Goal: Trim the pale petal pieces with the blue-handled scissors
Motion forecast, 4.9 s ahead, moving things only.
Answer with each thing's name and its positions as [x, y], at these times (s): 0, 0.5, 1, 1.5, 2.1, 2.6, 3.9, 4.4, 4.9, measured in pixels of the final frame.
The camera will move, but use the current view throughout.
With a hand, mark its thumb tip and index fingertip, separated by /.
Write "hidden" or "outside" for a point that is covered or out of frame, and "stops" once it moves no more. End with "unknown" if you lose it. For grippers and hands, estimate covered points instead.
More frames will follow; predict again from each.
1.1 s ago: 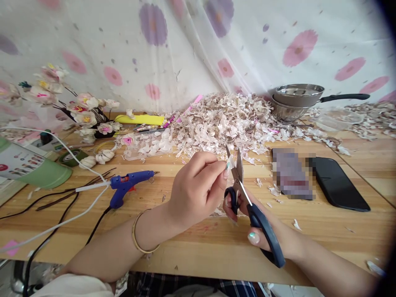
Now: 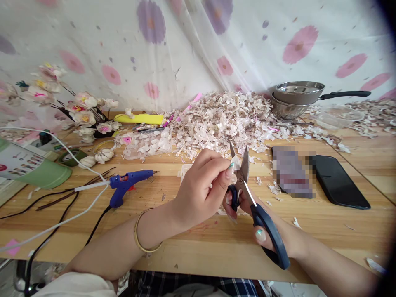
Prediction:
blue-handled scissors: [250, 198] [261, 194] [257, 199] [255, 198] [253, 195] [251, 193] stops
small pale petal piece: [236, 163] [232, 168] [234, 169] [233, 168] [232, 167] [231, 165] [223, 160] [221, 160] [220, 158]
left hand: [230, 172]/[235, 175] [232, 173]/[232, 182] [233, 174]/[232, 182] [235, 174]/[232, 182] [233, 172]/[233, 181] [230, 169]/[230, 180] [222, 164]/[221, 177] [222, 163]/[219, 176] [220, 161]/[217, 175]
right hand: [249, 237]/[233, 212] [287, 242]/[238, 210] [283, 249]/[240, 220] [274, 246]/[237, 214] [260, 230]/[237, 210] [263, 224]/[244, 215] [257, 217]/[247, 213] [257, 216]/[247, 214] [249, 217]/[250, 214]

